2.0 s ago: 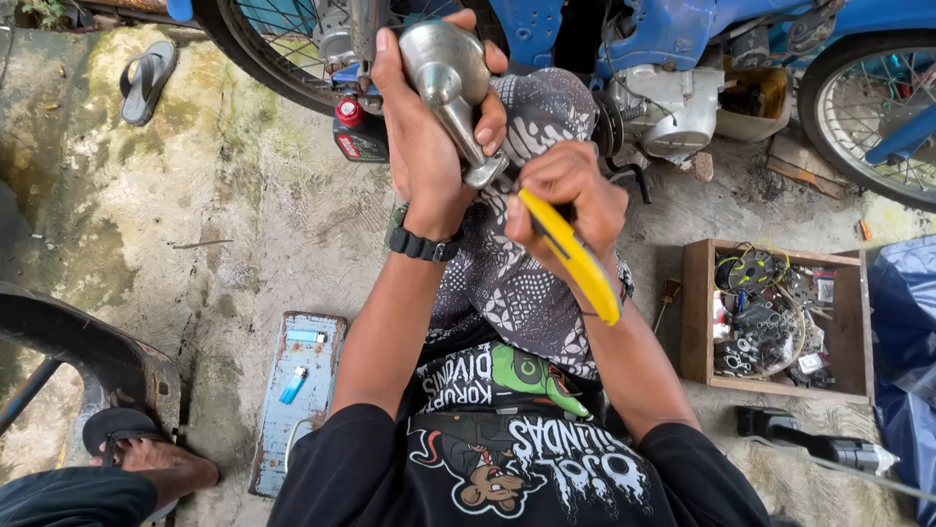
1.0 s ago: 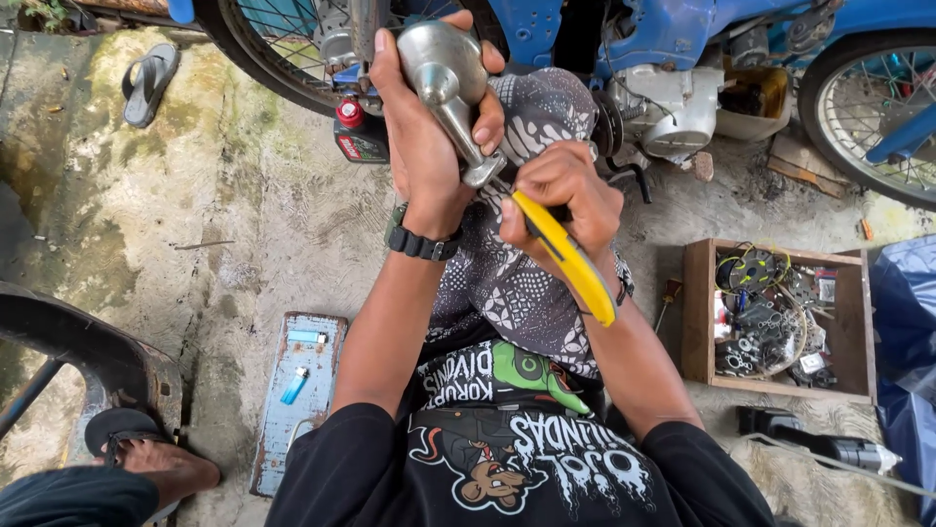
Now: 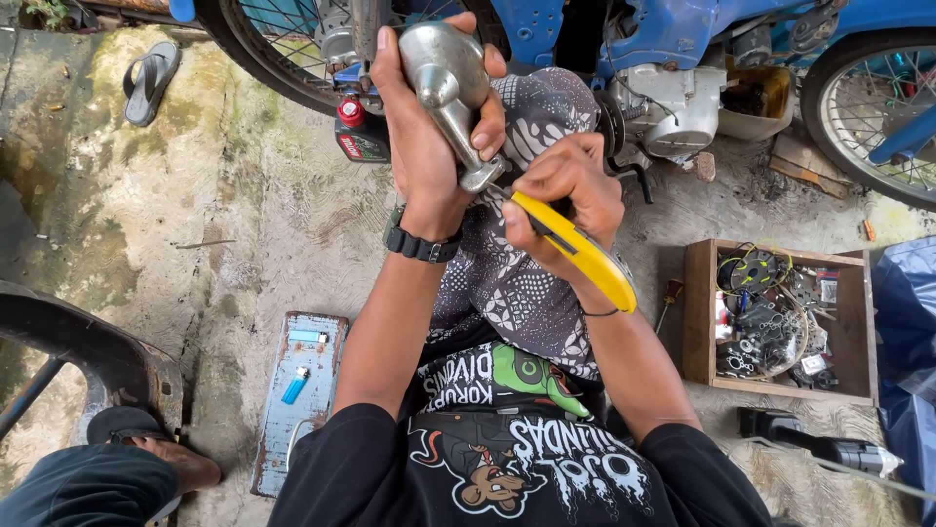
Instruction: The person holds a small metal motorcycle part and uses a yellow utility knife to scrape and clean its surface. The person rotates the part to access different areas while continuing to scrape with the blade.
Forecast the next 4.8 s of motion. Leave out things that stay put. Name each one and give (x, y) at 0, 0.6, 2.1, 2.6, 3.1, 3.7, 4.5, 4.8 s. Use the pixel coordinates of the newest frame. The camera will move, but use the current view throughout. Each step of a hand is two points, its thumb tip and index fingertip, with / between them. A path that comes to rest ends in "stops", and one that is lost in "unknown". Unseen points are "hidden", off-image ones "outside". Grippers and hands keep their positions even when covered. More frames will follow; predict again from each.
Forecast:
left hand: (384, 38)/(476, 25) (381, 39)/(470, 23) (377, 41)/(464, 24) (376, 40)/(468, 28) (374, 41)/(467, 42) (377, 47)/(471, 38) (373, 58)/(464, 35) (371, 65)/(459, 36)
right hand: (505, 200)/(527, 200) (506, 197)/(527, 198) (504, 195)/(523, 199) (515, 181)/(539, 188) (508, 192)/(531, 194) (508, 195)/(532, 199) (507, 199)/(525, 214) (515, 190)/(532, 196)

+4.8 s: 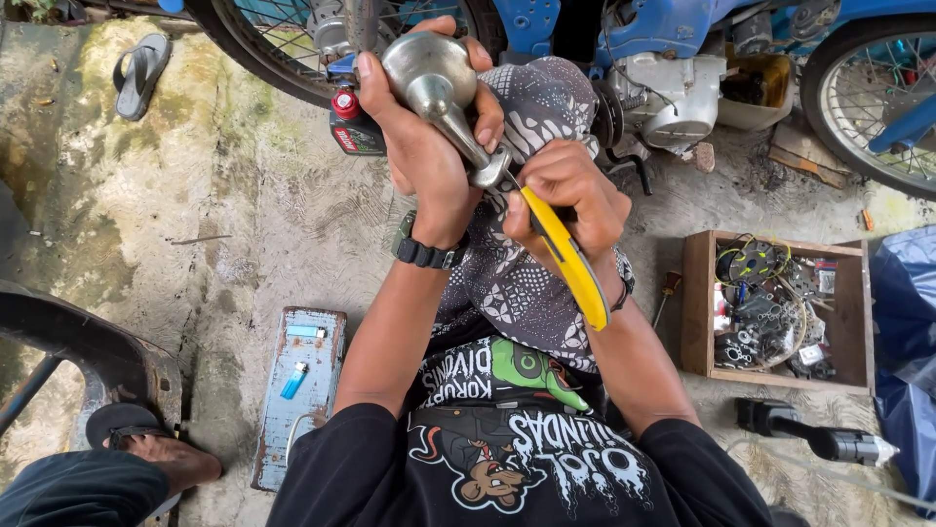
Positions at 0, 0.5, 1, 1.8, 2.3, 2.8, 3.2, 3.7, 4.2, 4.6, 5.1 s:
yellow utility knife: (565, 253) (559, 264) (558, 263) (561, 260) (570, 251) (588, 237) (592, 231) (575, 241) (576, 239) (570, 246) (582, 237)
left hand: (367, 63)/(456, 32) (370, 65)/(451, 32) (375, 74)/(448, 45) (385, 76)/(445, 46) (380, 78)/(436, 45) (383, 73)/(432, 39) (374, 74)/(425, 38) (379, 70)/(429, 40) (375, 73)/(424, 40) (382, 76)/(427, 43) (384, 82)/(416, 45)
right hand: (514, 189)/(532, 196) (515, 195)/(528, 216) (513, 199)/(528, 211) (520, 194)/(535, 211) (514, 192)/(536, 201) (531, 178)/(551, 180) (532, 170)/(553, 174) (515, 183)/(537, 188) (514, 181)/(535, 188) (513, 185)/(531, 193) (526, 174)/(546, 181)

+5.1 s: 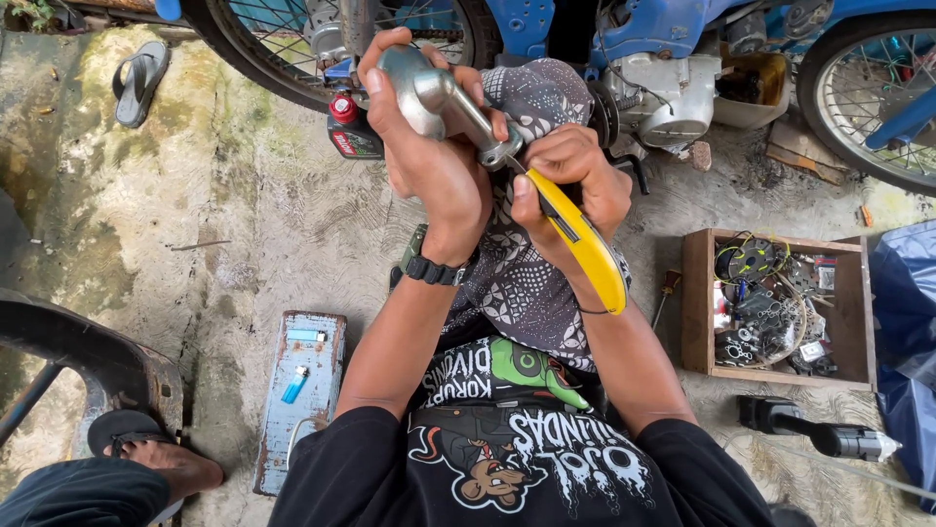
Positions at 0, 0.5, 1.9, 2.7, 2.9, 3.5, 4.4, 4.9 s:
silver metal motorcycle part: (436, 98) (435, 90) (459, 119) (476, 151) (477, 152) (480, 157) stops
yellow utility knife: (576, 234) (577, 232) (583, 242) (584, 244) (580, 250) (574, 256) (577, 251) (580, 246)
left hand: (375, 83)/(407, 46) (375, 64)/(416, 39) (406, 112)/(452, 69) (425, 165)/(478, 110) (425, 169)/(478, 107) (434, 181)/(482, 116) (426, 190)/(474, 122) (426, 189)/(474, 123)
right hand: (520, 173)/(539, 179) (519, 173)/(540, 182) (530, 181)/(547, 187) (528, 183)/(544, 190) (524, 187)/(542, 199) (525, 193)/(544, 202) (521, 191)/(541, 200) (530, 182)/(541, 195)

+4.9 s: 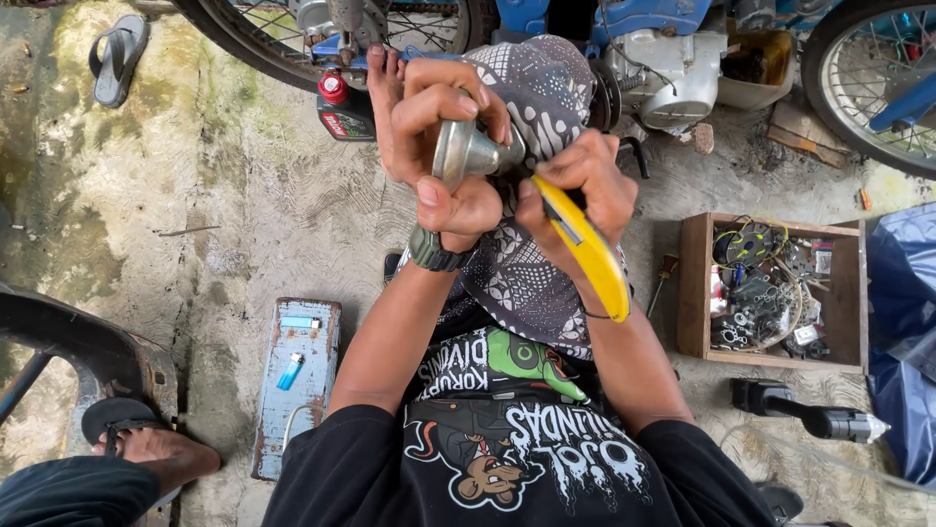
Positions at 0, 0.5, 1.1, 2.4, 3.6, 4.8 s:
silver metal motorcycle part: (474, 152) (478, 156) (475, 155) (486, 104) stops
yellow utility knife: (582, 242) (588, 236) (585, 245) (591, 224) (591, 223) (583, 238)
left hand: (421, 186)/(473, 111) (423, 190)/(475, 109) (417, 187)/(477, 114) (413, 92)/(534, 61) (410, 89)/(520, 58) (404, 107)/(514, 62)

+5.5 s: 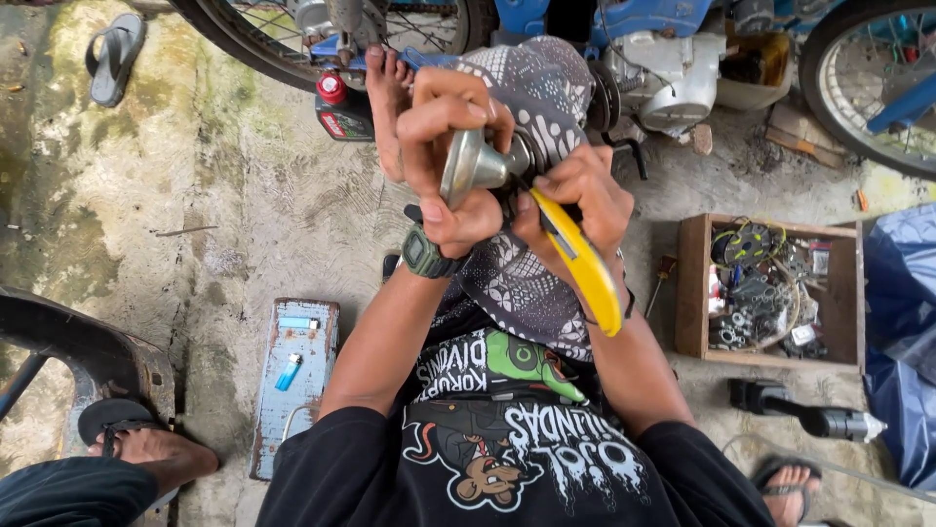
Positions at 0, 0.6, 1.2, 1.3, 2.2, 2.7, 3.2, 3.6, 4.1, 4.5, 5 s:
silver metal motorcycle part: (480, 165) (487, 176) (487, 169) (488, 167) (477, 158) (460, 143) (424, 136) (416, 162) (425, 123) (422, 118) (424, 109)
yellow utility knife: (578, 255) (586, 253) (587, 252) (578, 259) (586, 254) (585, 255) (589, 270) (576, 280) (568, 262) stops
left hand: (421, 214)/(473, 120) (443, 222)/(480, 135) (444, 214)/(481, 127) (440, 212)/(481, 127) (432, 200)/(471, 110) (406, 179)/(445, 95) (366, 146)/(393, 88) (364, 174)/(383, 122) (373, 110)/(402, 79) (464, 80)/(407, 69) (471, 85)/(416, 67)
right hand: (525, 193)/(545, 200) (545, 182)/(554, 195) (538, 184)/(557, 196) (529, 194)/(546, 206) (542, 185)/(561, 201) (536, 199)/(558, 186) (540, 205)/(568, 198) (515, 220)/(542, 216) (510, 198)/(532, 201) (518, 190)/(542, 199) (516, 185)/(541, 196)

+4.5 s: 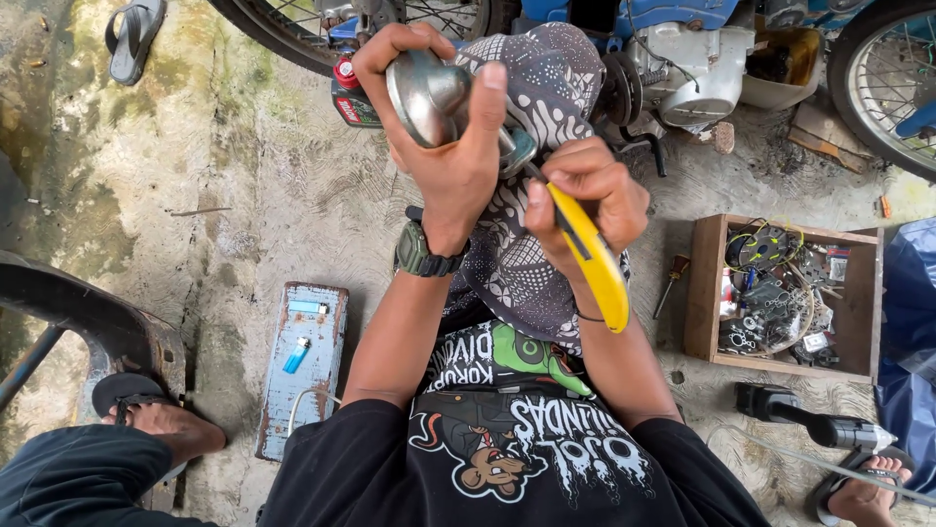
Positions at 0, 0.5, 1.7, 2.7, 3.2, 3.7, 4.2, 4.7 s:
yellow utility knife: (588, 250) (589, 249) (591, 247) (581, 256) (576, 261) (570, 264) (579, 263) (584, 265)
left hand: (488, 64)/(430, 51) (494, 70)/(440, 49) (487, 75)/(429, 66) (487, 78)/(427, 68) (483, 80)/(429, 68) (481, 80)/(428, 68) (484, 86)/(430, 74) (497, 102)/(441, 81)
right hand: (537, 180)/(561, 190) (535, 175)/(559, 187) (536, 172)/(560, 187) (531, 181)/(544, 192) (524, 188)/(540, 202) (517, 186)/(536, 200) (521, 187)/(542, 202) (536, 186)/(547, 202)

